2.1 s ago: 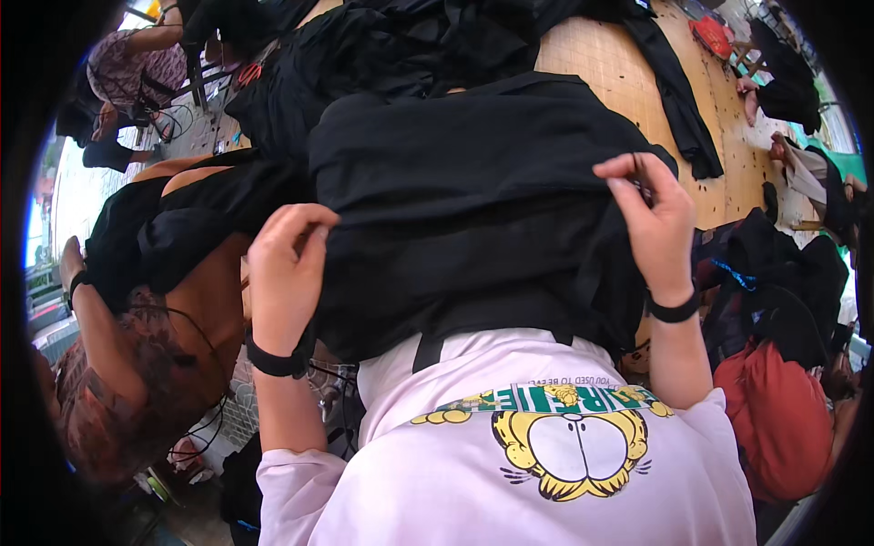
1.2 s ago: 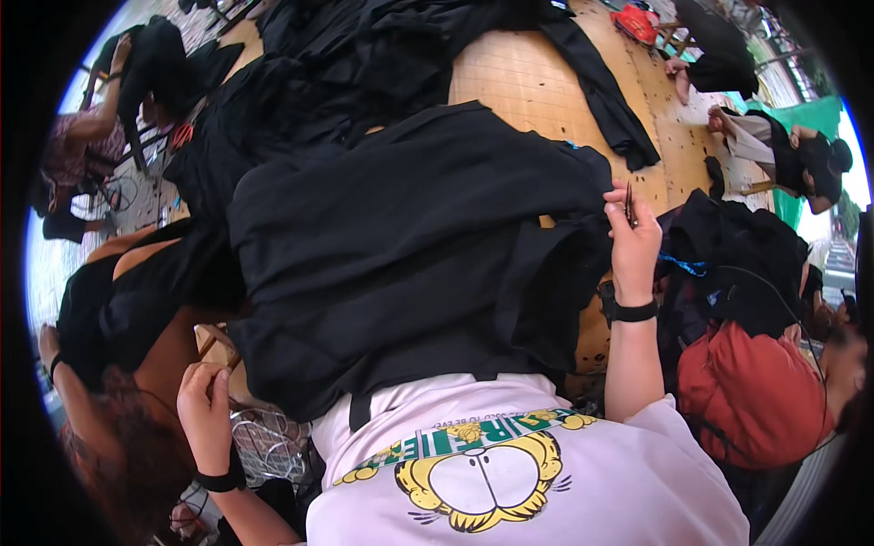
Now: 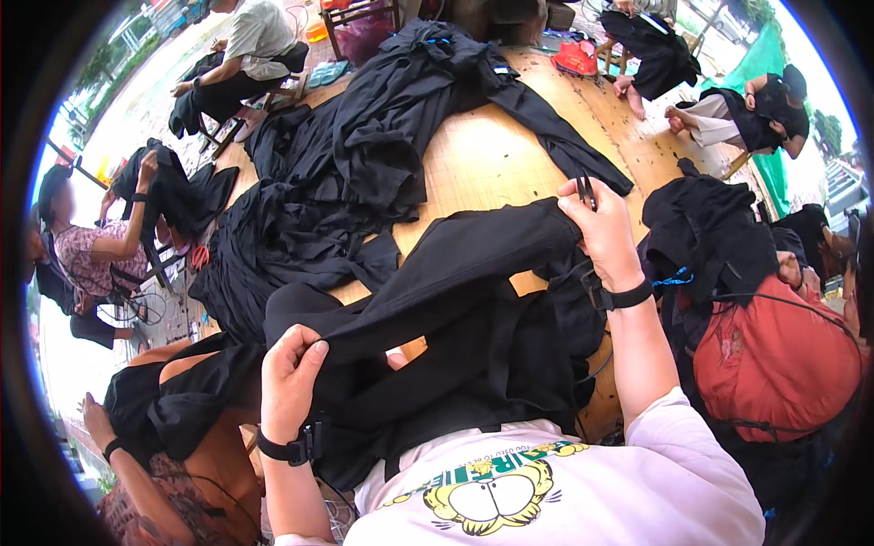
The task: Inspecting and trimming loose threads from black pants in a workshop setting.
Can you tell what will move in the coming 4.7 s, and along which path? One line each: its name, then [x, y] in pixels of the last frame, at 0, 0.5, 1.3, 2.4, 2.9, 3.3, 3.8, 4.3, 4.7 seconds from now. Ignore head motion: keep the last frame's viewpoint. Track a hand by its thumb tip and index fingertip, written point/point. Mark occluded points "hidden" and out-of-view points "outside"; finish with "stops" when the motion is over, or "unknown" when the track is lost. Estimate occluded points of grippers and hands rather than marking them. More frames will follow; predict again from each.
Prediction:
black pants: [451, 300] [395, 298] [437, 360] [443, 355] [449, 352] [449, 349] [411, 369] [421, 367] [411, 381]
small thread snips: [587, 192] [558, 160] [615, 290] [692, 177] [706, 200] [693, 198] [637, 227] hidden hidden
left hand: [323, 346]/[318, 353] [218, 293]/[214, 304] [302, 396]/[310, 379] [321, 426]/[317, 388] [338, 436]/[328, 398] [340, 430]/[335, 409] [307, 445]/[307, 444] [310, 436]/[339, 434] [308, 413]/[344, 409]
right hand: [564, 199]/[564, 199] [532, 163]/[532, 158] [595, 296]/[590, 293] [679, 183]/[681, 172] [697, 210]/[696, 198] [686, 210]/[683, 201] [629, 233]/[621, 228] [519, 288]/[498, 281] [498, 359]/[489, 355]

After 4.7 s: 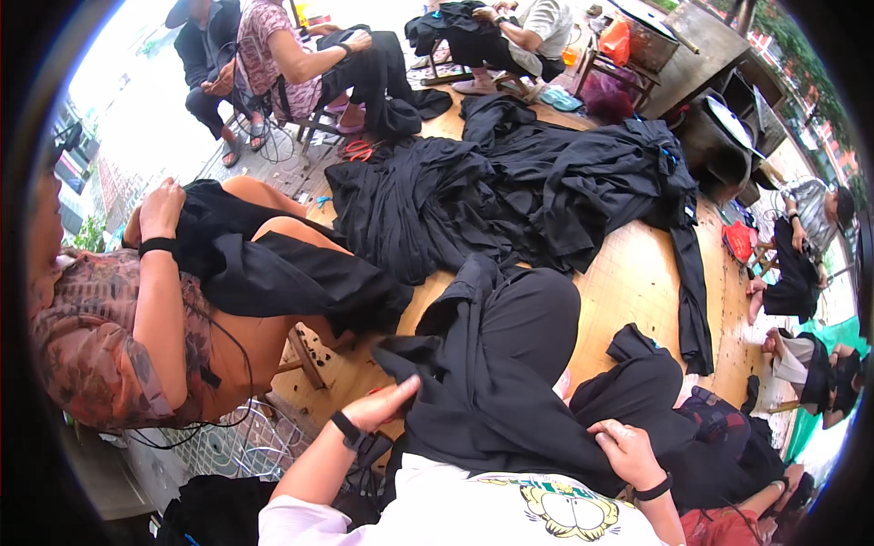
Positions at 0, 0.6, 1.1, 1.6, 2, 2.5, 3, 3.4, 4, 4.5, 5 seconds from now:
black pants: [492, 403] [495, 398] [589, 219] [584, 84] [551, 146] [638, 117] [643, 179] [643, 171] [654, 184] [655, 202] [659, 211]
crumpled black pants: [635, 352] [635, 352] [635, 352] [635, 352] [635, 352] [635, 352] [635, 352] [635, 352] [635, 352] [635, 352] [640, 382]
left hand: [415, 374]/[434, 389] [456, 352]/[470, 319] [632, 34]/[650, 20] [598, 30]/[601, 26] [614, 77]/[629, 73] [667, 51]/[671, 33] [555, 227]/[553, 215] [594, 193]/[596, 189] [585, 178]/[574, 170] [602, 248]/[623, 248] [584, 229]/[578, 229]
right hand: [602, 437]/[597, 431] [600, 458]/[594, 448] [688, 421]/[684, 412] [665, 402]/[661, 395] [658, 391]/[652, 384] [657, 398]/[653, 392] [646, 413]/[642, 411] [597, 427]/[595, 428] [592, 398]/[590, 404] [594, 391]/[591, 393] [630, 393]/[641, 386]

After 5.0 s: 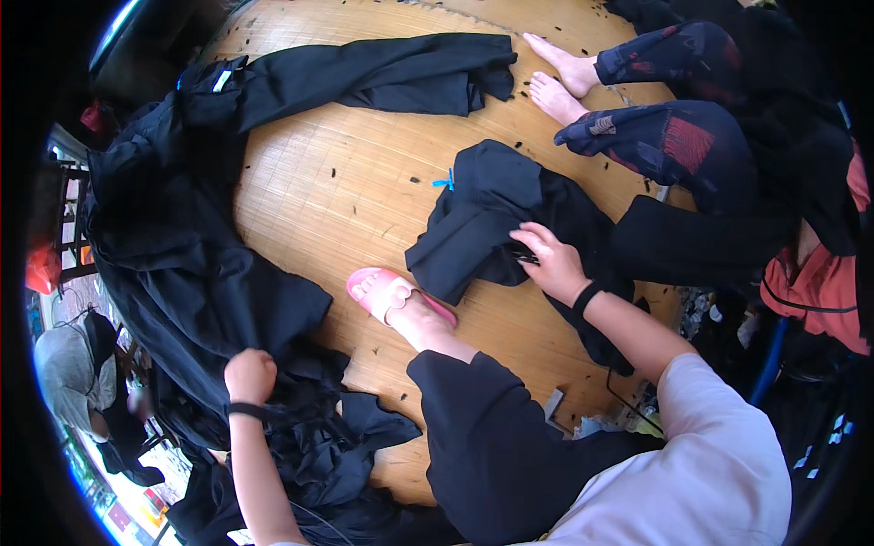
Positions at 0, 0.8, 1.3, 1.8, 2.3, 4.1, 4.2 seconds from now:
crumpled black pants: [505, 225] [398, 285] [400, 305] [435, 272] [420, 272] outside outside
black pants with white label: [335, 75] [335, 75] [335, 75] [335, 75] [292, 67] outside outside
left hand: [267, 360]/[269, 361] [389, 355]/[359, 331] [381, 339]/[306, 294] [357, 361]/[355, 344] [389, 391]/[380, 375] unknown
right hand: [524, 264]/[516, 240] [470, 286]/[454, 277] [472, 347]/[449, 331] [490, 116]/[485, 123] [441, 96]/[449, 93] unknown

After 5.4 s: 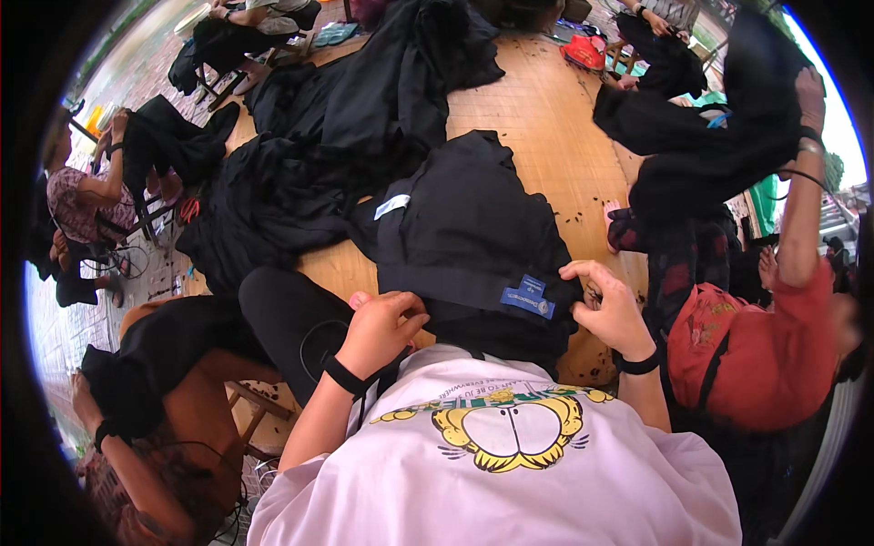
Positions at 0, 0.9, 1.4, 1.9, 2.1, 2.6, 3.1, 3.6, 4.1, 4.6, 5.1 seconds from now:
black pants with white label: [471, 253] [473, 249] [507, 286] [485, 249] [478, 251] [475, 247] [459, 258] [471, 257] [469, 250] [475, 241] [488, 250]
small thread snips: [591, 291] [576, 323] [642, 266] [617, 230] [606, 231] hidden hidden hidden hidden [528, 192] hidden
left hand: [422, 320]/[417, 314] [388, 271]/[392, 222] [421, 232]/[423, 237] [409, 155]/[407, 140] [390, 153]/[389, 141] [431, 208]/[434, 201] [439, 256]/[424, 280] [454, 246]/[452, 240] [441, 264]/[469, 250] [455, 248]/[489, 223] [469, 252]/[478, 216]
right hand: [582, 301]/[570, 279] [555, 323]/[561, 289] [614, 277]/[601, 270] [593, 232]/[580, 224] [583, 229]/[576, 230] [526, 224]/[527, 195] [478, 240]/[480, 232] [486, 201]/[492, 202] [482, 193]/[488, 195] [497, 191]/[504, 183] [528, 214]/[529, 223]

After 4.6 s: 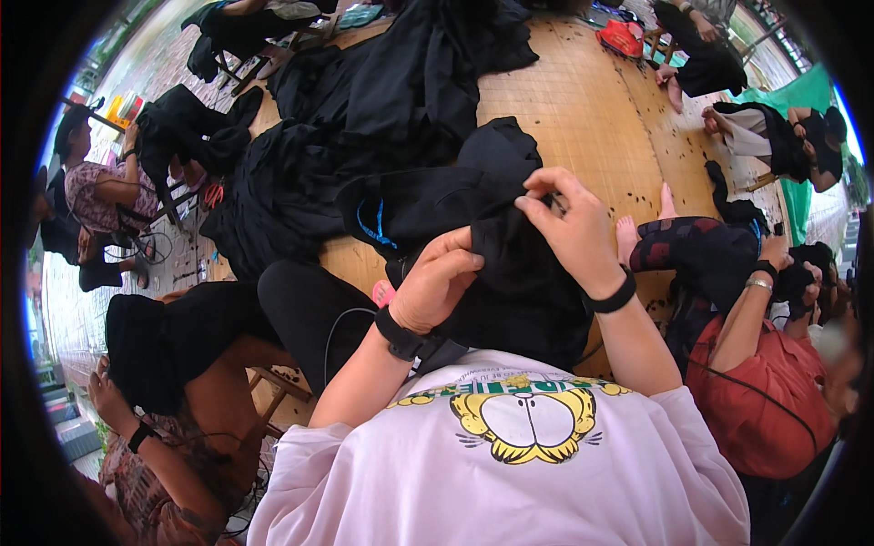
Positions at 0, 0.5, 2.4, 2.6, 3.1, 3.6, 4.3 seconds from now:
black pants with white label: [498, 253] [511, 262] [491, 219] [490, 222] [499, 263] [492, 272] [472, 277]
small thread snips: [557, 205] hidden [566, 266] [573, 242] [569, 230] [565, 236] [551, 333]
left hand: [476, 264]/[513, 238] [490, 267]/[502, 228] [516, 259]/[527, 259] [511, 264]/[511, 249] [506, 257]/[502, 238] [493, 245]/[488, 241] [470, 238]/[472, 234]
right hand: [524, 201]/[532, 192] [556, 226]/[557, 235] [535, 250]/[544, 236] [533, 245]/[536, 245] [532, 232]/[529, 234] [520, 239]/[522, 228] [531, 367]/[525, 343]

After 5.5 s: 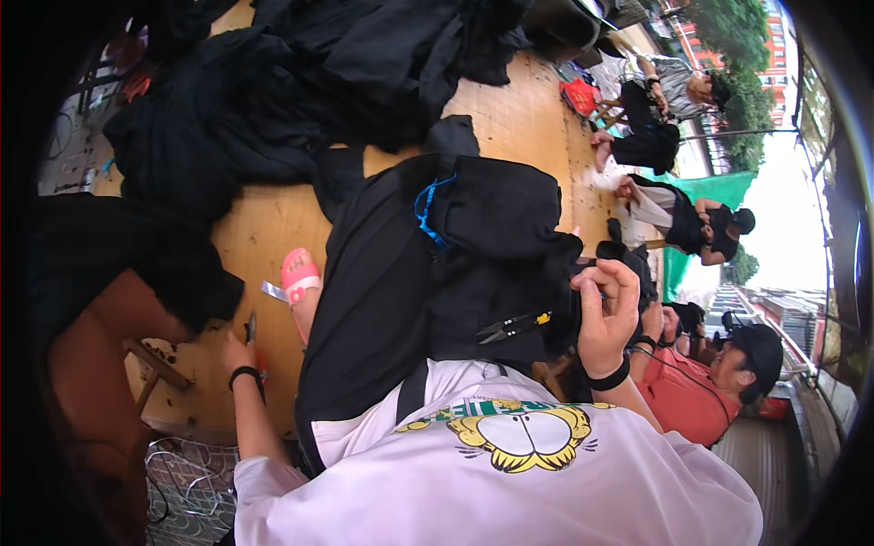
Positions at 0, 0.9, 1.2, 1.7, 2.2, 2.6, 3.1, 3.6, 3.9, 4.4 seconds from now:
black pants with white label: [498, 253] [498, 253] [498, 253] [520, 266] [498, 274] stops
red-handled scissors: [253, 344] [207, 352] [446, 340] [601, 300] [581, 287] [583, 282] [589, 281] [590, 289] [597, 288] [593, 278]
left hand: [247, 343]/[233, 334] [203, 330]/[202, 327] [451, 333]/[441, 317] [556, 239]/[561, 217] [538, 254]/[547, 238] [536, 251]/[541, 239] [546, 255]/[546, 244] [550, 259]/[552, 246] [543, 251]/[553, 236] [542, 255]/[550, 242]
right hand: [588, 282]/[601, 263] [522, 343]/[521, 330] [500, 388]/[514, 360] [575, 332]/[588, 316] [575, 324]/[597, 306] [584, 318]/[599, 299] [591, 318]/[602, 308] [592, 319]/[601, 311] [601, 321]/[609, 310] [599, 312]/[609, 300]

